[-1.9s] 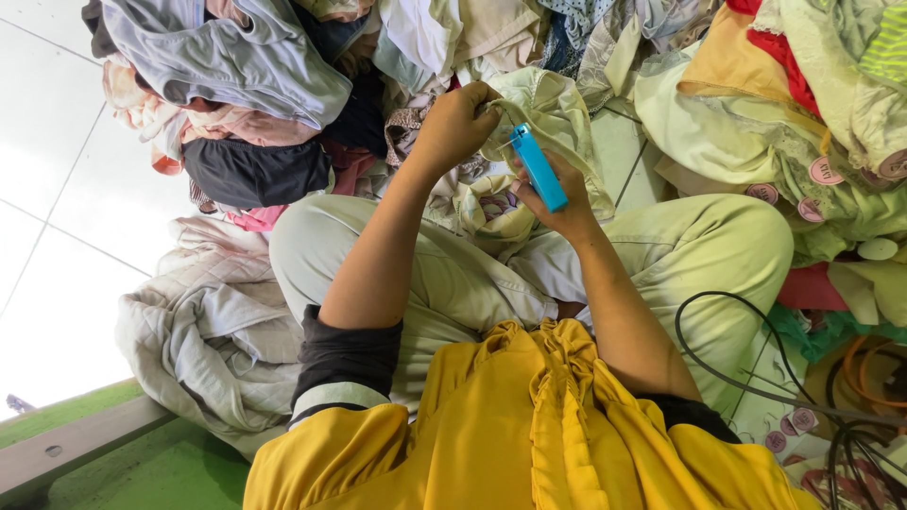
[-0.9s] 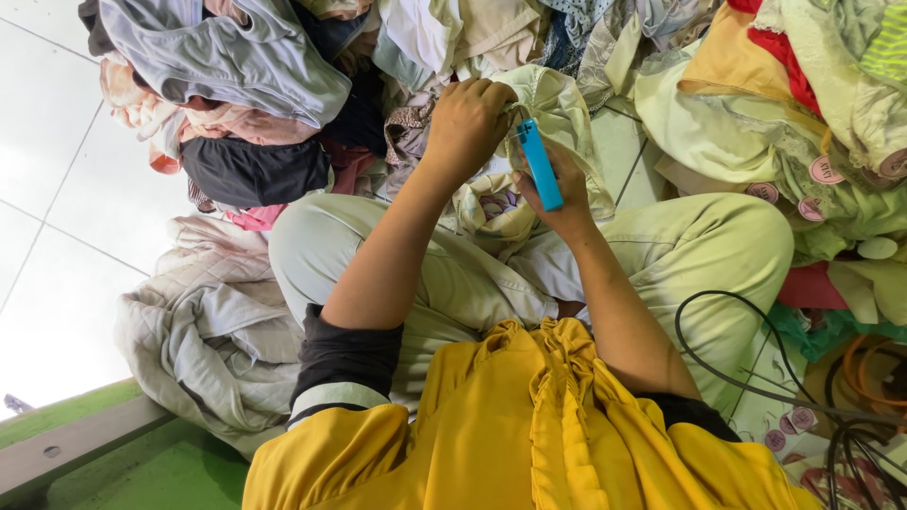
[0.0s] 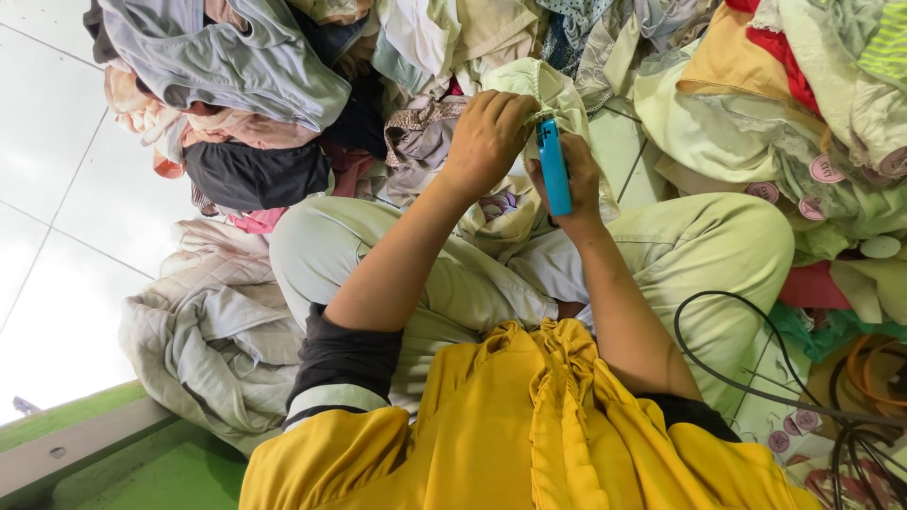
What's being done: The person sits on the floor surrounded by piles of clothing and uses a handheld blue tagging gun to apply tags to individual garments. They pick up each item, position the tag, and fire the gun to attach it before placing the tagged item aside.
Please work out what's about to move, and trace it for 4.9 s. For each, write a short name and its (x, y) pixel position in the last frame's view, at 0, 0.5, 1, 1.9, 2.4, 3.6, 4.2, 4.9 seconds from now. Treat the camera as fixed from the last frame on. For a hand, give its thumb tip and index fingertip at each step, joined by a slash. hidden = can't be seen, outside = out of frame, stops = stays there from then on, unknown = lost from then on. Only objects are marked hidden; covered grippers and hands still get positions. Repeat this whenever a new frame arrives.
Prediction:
blue tagging gun: (553, 167) (558, 159) (548, 162) (550, 162) (549, 170) (533, 181) stops
pale green underwear: (557, 103) (544, 95) (512, 138) (515, 136) (521, 132) (546, 126) stops
left hand: (533, 115)/(534, 107) (521, 116)/(530, 111) (482, 209)/(492, 206) (460, 188)/(478, 194) (454, 127)/(462, 134) (499, 124)/(498, 123) (504, 120)/(499, 132) (502, 123)/(501, 122)
right hand: (530, 160)/(544, 144) (540, 152)/(551, 144) (531, 153)/(548, 136) (534, 156)/(546, 137) (532, 163)/(540, 143) (518, 175)/(525, 158) (523, 168)/(533, 152) (515, 173)/(528, 152)

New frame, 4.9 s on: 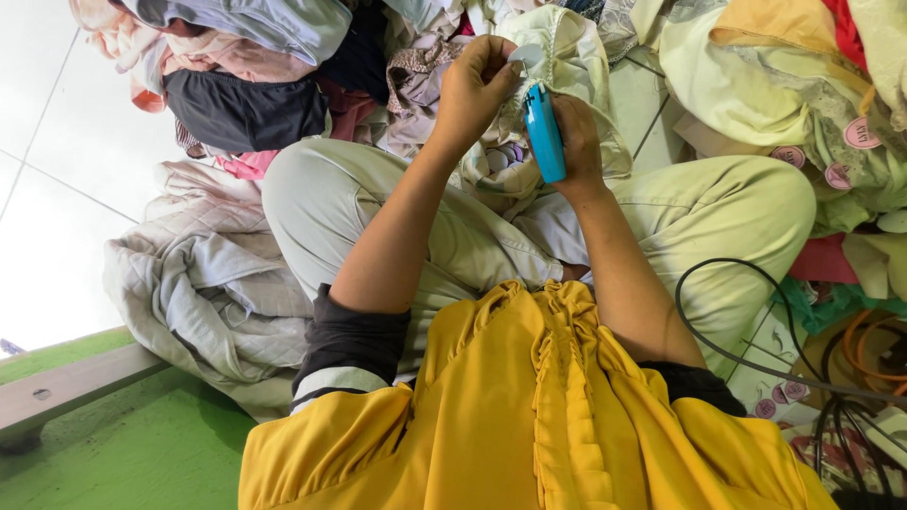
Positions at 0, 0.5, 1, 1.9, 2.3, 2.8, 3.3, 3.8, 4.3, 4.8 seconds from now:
blue tagging gun: (544, 135) (557, 126) (561, 118) (557, 120) (557, 120) (561, 122) (556, 123) (538, 119) (601, 97) (604, 99)
pale green underwear: (567, 71) (568, 68) (573, 63) (567, 64) (568, 63) (572, 63) (571, 65) (556, 69) (524, 71) (545, 69)
round pink tag: (526, 58) (532, 71) hidden hidden hidden hidden hidden hidden hidden (505, 61)
left hand: (516, 67)/(515, 66) (523, 79)/(532, 75) (526, 107)/(531, 70) (512, 88)/(512, 46) (510, 84)/(517, 62) (517, 91)/(533, 74) (507, 95)/(526, 71) (467, 70)/(480, 58) (441, 50)/(448, 42) (483, 73)/(493, 63)
right hand: (526, 125)/(542, 103) (530, 128)/(541, 104) (527, 126)/(545, 110) (532, 124)/(541, 123) (529, 127)/(536, 121) (532, 128)/(542, 115) (527, 126)/(538, 123) (514, 137)/(532, 142) (571, 102)/(563, 119) (573, 102)/(567, 95)

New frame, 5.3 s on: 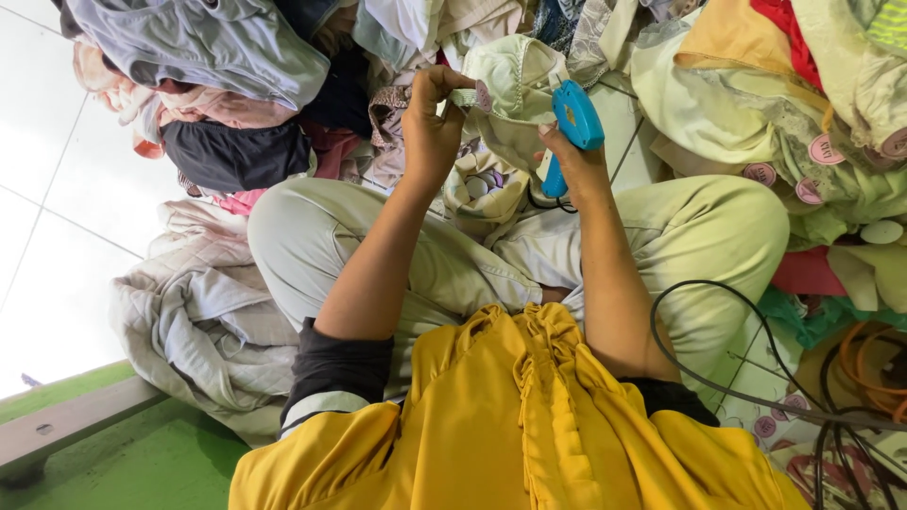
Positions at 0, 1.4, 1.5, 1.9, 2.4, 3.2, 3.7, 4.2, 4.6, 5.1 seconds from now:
blue tagging gun: (574, 120) (583, 125) (586, 151) (585, 137) (569, 141) (540, 146) (549, 140) (581, 138) (603, 136) (560, 123)
pale green underwear: (513, 93) (732, 28) stops
cream-white underwear: (404, 20) (404, 20) (404, 20) (404, 20) (404, 20) (404, 20) (385, 11) outside (383, 100) (359, 111)
left hand: (451, 110)/(459, 87) (693, 148)/(724, 138) (591, 138)/(614, 123) (483, 164)/(481, 170) (498, 194)/(497, 176) (503, 139)/(509, 124) (421, 65)/(417, 40) outside (434, 32)/(426, 3) (476, 80)/(493, 69)
right hand: (544, 126)/(552, 105) (554, 138)/(560, 135) (551, 140)/(555, 138) (553, 149)/(561, 143) (543, 154)/(547, 147) (516, 160)/(517, 138) (522, 153)/(526, 130) (554, 140)/(558, 138) (575, 138)/(586, 140) (526, 150)/(519, 103)

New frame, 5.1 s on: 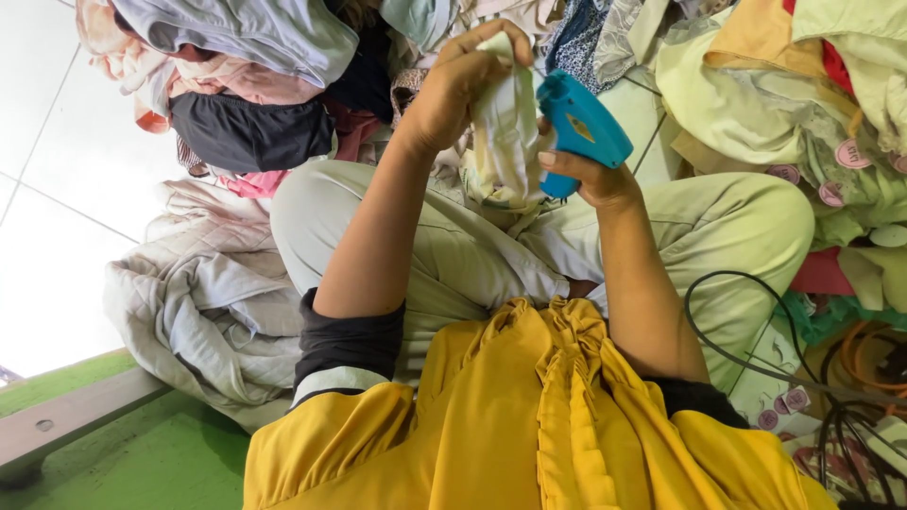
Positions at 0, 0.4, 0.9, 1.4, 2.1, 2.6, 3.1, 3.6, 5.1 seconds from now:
blue tagging gun: (581, 125) (675, 96) (646, 116) (647, 119) (633, 104) (575, 129) (534, 148) (546, 144) (570, 154)
cream-white underwear: (507, 120) (528, 103) (539, 116) (560, 113) (543, 113) (515, 108) (533, 106) (535, 93) (577, 90)
left hand: (502, 76)/(522, 65) (463, 48)/(460, 37) (428, 63)/(474, 55) (487, 73)/(490, 76) (461, 67)/(474, 76) (470, 86)/(490, 82) (488, 86)/(507, 83) (518, 78)/(532, 56) (557, 91)/(558, 83)
right hand: (545, 152)/(539, 101) (619, 103)/(632, 82) (606, 115)/(626, 96) (610, 116)/(636, 85) (613, 105)/(632, 76) (549, 133)/(556, 112) (516, 155)/(530, 137) (529, 140)/(548, 125) (545, 139)/(577, 105)

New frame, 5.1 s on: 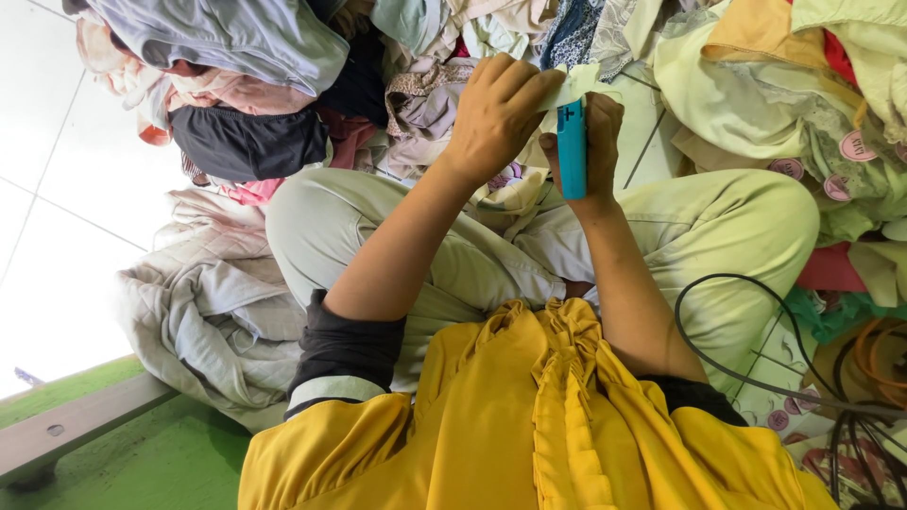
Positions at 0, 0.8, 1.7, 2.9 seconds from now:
blue tagging gun: (571, 149) (674, 105) (648, 115) (570, 122)
cream-white underwear: (570, 85) (654, 81) (623, 91) (539, 98)
round pink tag: (559, 151) (559, 151) (549, 128) (534, 80)
left hand: (555, 86)/(555, 78) (514, 140)/(531, 136) (543, 131)/(537, 135) (524, 78)/(534, 66)
right hand: (545, 135)/(577, 100) (654, 91)/(694, 70) (618, 107)/(651, 86) (537, 132)/(549, 111)

